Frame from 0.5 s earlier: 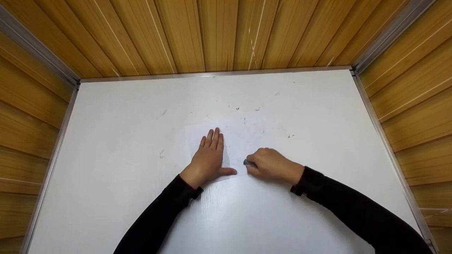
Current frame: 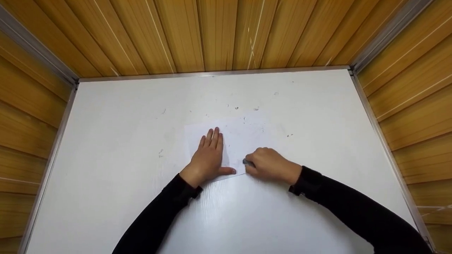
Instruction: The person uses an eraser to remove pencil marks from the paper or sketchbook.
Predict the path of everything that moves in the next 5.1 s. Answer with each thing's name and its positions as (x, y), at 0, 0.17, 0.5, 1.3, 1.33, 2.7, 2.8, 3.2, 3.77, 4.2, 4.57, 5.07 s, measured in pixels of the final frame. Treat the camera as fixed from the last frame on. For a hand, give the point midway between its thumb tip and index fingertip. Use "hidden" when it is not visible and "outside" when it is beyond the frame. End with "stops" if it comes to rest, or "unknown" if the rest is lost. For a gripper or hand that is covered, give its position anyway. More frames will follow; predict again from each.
small blue-grey eraser: (246, 162) (255, 146) (245, 161) (246, 164) (246, 164) (242, 157) (241, 156) (239, 151) (220, 157) (230, 151) (226, 155) (226, 158)
right hand: (256, 167) (261, 158) (255, 166) (257, 169) (257, 169) (252, 165) (251, 163) (251, 160) (230, 165) (236, 159) stops

